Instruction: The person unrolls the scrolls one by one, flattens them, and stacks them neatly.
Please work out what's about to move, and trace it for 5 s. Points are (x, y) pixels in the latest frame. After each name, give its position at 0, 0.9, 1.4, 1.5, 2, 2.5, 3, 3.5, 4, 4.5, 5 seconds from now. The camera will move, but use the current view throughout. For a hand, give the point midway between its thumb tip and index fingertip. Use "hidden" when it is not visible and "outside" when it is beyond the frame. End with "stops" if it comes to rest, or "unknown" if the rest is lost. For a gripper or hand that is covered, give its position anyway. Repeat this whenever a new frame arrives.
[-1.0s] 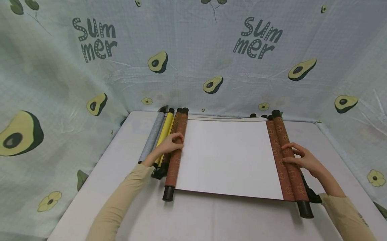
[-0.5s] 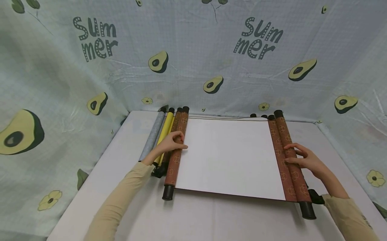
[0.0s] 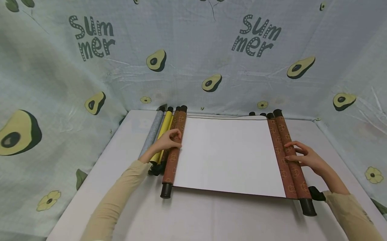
left hand: (179, 143) (177, 143) (176, 140) (177, 139) (176, 140) (176, 140) (174, 138) (174, 141) (171, 138) stops
right hand: (282, 151) (284, 148) (286, 148) (287, 148) (289, 149) (291, 150) (294, 151) (294, 152) (296, 151) (298, 151) (302, 151)

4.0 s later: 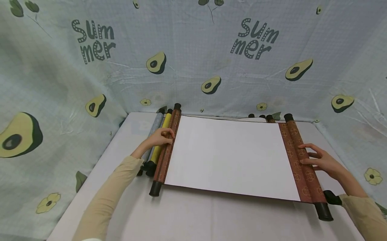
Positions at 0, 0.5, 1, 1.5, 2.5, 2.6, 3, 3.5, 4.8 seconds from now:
red-brown patterned scroll: (231, 152) (231, 153) (233, 151) (234, 150) (236, 153) (235, 152) (235, 149) (237, 144) (238, 142)
left hand: (171, 139) (170, 141) (169, 139) (171, 137) (172, 139) (172, 137) (172, 134) (174, 128) (177, 130)
right hand: (295, 152) (297, 152) (301, 153) (301, 151) (302, 155) (302, 155) (303, 152) (303, 145) (299, 141)

